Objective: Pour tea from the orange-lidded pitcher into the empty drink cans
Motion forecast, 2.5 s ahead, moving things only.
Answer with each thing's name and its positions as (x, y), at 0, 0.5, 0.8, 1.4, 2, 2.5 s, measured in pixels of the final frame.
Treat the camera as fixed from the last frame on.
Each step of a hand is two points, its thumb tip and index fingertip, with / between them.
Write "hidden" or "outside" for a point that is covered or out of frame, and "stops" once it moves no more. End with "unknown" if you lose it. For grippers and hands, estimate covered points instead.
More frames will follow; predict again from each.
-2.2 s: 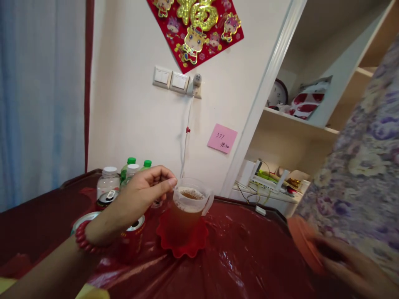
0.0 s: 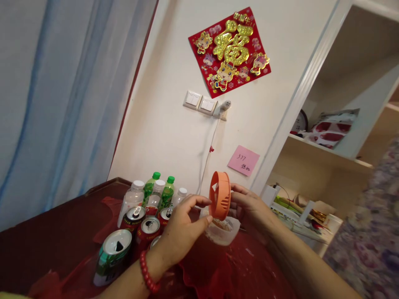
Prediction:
orange pitcher lid: (219, 196) (222, 207) (228, 208) (217, 214) (218, 217) (217, 218)
left hand: (212, 217)/(212, 205) (201, 196)/(207, 202) (194, 193)/(197, 195) (192, 194)/(192, 192) (194, 196)/(194, 195) (196, 193)/(195, 192)
right hand: (222, 194)/(219, 188) (233, 221)/(221, 211) (244, 218)/(230, 217) (232, 221)/(227, 225) (217, 214)/(213, 217) (217, 215)/(212, 216)

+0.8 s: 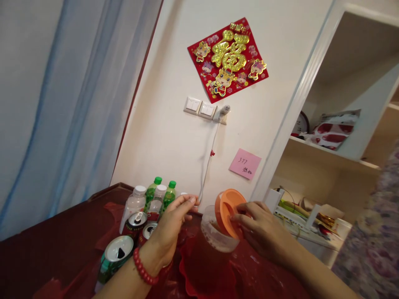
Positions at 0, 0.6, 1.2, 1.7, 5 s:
orange pitcher lid: (230, 213) (219, 219) (220, 222) (219, 223) (217, 220)
right hand: (246, 224)/(232, 222) (234, 227)/(229, 231) (219, 219)/(215, 223) (219, 220)/(214, 222) (241, 218)/(241, 234)

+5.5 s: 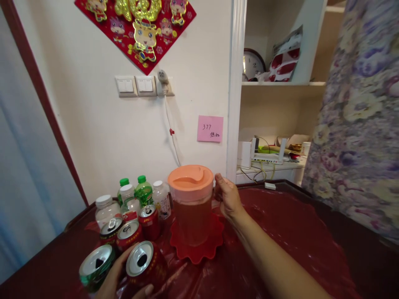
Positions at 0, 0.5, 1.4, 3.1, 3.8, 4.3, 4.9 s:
red drink can: hidden (148, 259) (192, 218) (194, 220) stops
orange pitcher lid: (190, 180) (223, 169) (230, 179) hidden (220, 200) stops
clear plastic pitcher: (193, 213) (223, 201) (235, 209) hidden (236, 224) stops
right hand: (218, 173)/(221, 188) (250, 165)/(253, 182) (253, 176)/(251, 182) unknown

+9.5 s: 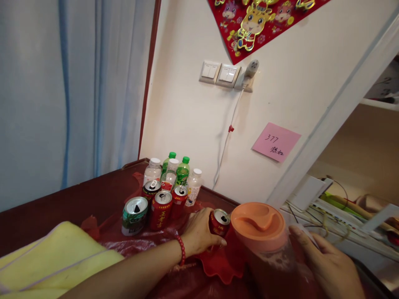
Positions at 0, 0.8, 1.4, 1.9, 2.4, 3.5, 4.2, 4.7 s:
left hand: (226, 247)/(216, 217) (224, 245)/(216, 216) (224, 245)/(215, 216) (224, 245)/(215, 216) (224, 244)/(216, 216) (222, 243)/(216, 217) (221, 239)/(217, 214) (220, 238)/(218, 213)

